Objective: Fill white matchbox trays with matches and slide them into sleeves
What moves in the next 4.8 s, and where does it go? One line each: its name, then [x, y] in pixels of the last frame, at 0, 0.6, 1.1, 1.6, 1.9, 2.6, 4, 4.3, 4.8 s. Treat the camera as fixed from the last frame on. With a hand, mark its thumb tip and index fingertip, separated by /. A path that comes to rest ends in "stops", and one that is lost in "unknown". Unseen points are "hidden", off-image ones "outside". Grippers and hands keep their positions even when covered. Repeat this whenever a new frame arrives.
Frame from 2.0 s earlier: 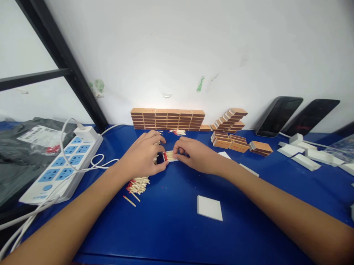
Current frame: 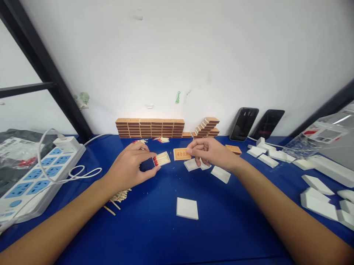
orange matchbox sleeve: [182, 154] [178, 158] [177, 156] [177, 155] [177, 156] [174, 155] [170, 162] [223, 130] [235, 146]
left hand: [159, 165]/[158, 157] [161, 168]/[162, 158] [161, 168]/[162, 155] [161, 163]/[161, 152] [162, 165]/[162, 153] [162, 163]/[163, 153] [168, 173]/[167, 161] [166, 171]/[167, 155] [165, 169]/[166, 157]
right hand: [183, 153]/[187, 155] [179, 155]/[183, 157] [179, 150]/[180, 155] [180, 149]/[176, 157] [180, 150]/[175, 159] [177, 151]/[171, 159] [171, 174]/[165, 155] [221, 140]/[221, 131] [234, 153]/[233, 144]

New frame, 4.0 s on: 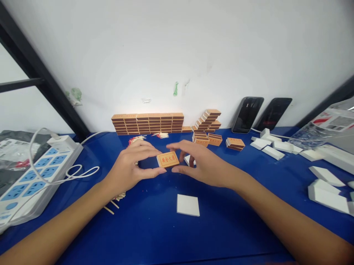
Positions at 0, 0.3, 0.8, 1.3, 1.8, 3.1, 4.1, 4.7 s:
orange matchbox sleeve: [168, 160] [224, 123] [236, 139] stops
white matchbox tray: [192, 161] [192, 161] [192, 161] [192, 161] [192, 161] [171, 172] [164, 175] [165, 172]
small bunch of red-tipped matches: hidden hidden hidden hidden hidden [161, 137] [167, 147] [175, 153]
left hand: [166, 171]/[165, 158] [164, 168]/[165, 152] [163, 167]/[164, 154] [162, 166]/[164, 155] [161, 166]/[163, 156] [166, 179]/[161, 174] [170, 190]/[161, 171] [164, 181]/[157, 172]
right hand: [169, 172]/[163, 152] [222, 134]/[222, 124] [236, 147]/[235, 137] [233, 149]/[237, 145] [233, 151]/[232, 142] [165, 139]/[166, 139] [171, 146]/[173, 148] [180, 152]/[182, 154]

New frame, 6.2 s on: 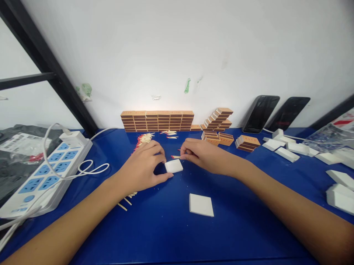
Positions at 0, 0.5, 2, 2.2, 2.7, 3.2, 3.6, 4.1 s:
small bunch of red-tipped matches: [177, 157] [172, 168] hidden hidden hidden hidden hidden hidden
small bunch of red-tipped matches: hidden [190, 143] [189, 142] [189, 143] [187, 145] [185, 148] [184, 151] [184, 151]
right hand: [182, 155]/[185, 158] [179, 166]/[180, 168] [193, 141]/[194, 143] [192, 142]/[194, 144] [190, 145]/[192, 146] [190, 147]/[190, 151] [188, 149]/[189, 152] [187, 150]/[190, 154]

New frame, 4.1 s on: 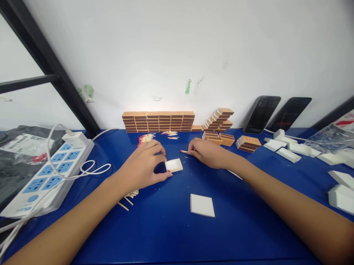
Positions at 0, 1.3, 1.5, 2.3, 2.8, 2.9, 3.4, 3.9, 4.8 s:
small bunch of red-tipped matches: [185, 152] [174, 169] [175, 167] hidden hidden hidden hidden hidden hidden
small bunch of red-tipped matches: hidden hidden hidden [172, 139] [174, 148] [175, 157] [171, 163] hidden hidden
right hand: [188, 150]/[191, 155] [180, 165]/[181, 166] [178, 164]/[180, 166] [175, 139]/[176, 143] [178, 145]/[181, 148] [178, 153]/[181, 156] [177, 160]/[175, 164] [175, 135]/[171, 134] [176, 137]/[176, 140]

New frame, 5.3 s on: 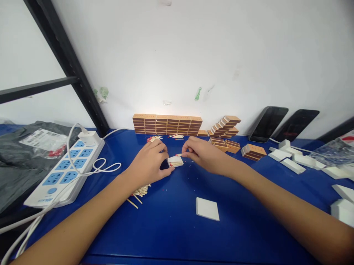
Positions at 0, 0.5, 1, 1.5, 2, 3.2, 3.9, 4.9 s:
small bunch of red-tipped matches: [179, 155] [177, 164] hidden hidden hidden hidden hidden hidden
small bunch of red-tipped matches: hidden hidden [177, 137] [177, 142] [177, 143] [179, 148] hidden hidden
right hand: [184, 152]/[185, 155] [180, 157]/[179, 158] [179, 140]/[177, 139] [181, 140]/[181, 142] [181, 143]/[182, 145] [183, 147]/[184, 149] [179, 152]/[178, 152] [181, 142]/[181, 142]

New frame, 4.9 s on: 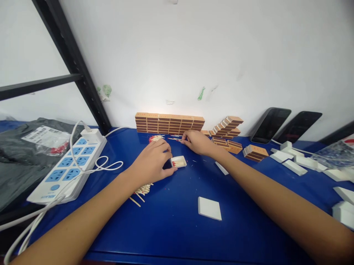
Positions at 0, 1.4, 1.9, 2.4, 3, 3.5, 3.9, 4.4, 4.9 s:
small bunch of red-tipped matches: [178, 140] [179, 162] [180, 163] hidden hidden hidden hidden hidden hidden
right hand: [183, 141]/[183, 142] [185, 159]/[184, 161] [185, 161]/[185, 164] [180, 142]/[181, 143] [174, 139]/[176, 141] [175, 139]/[174, 140] [180, 143]/[181, 145] stops

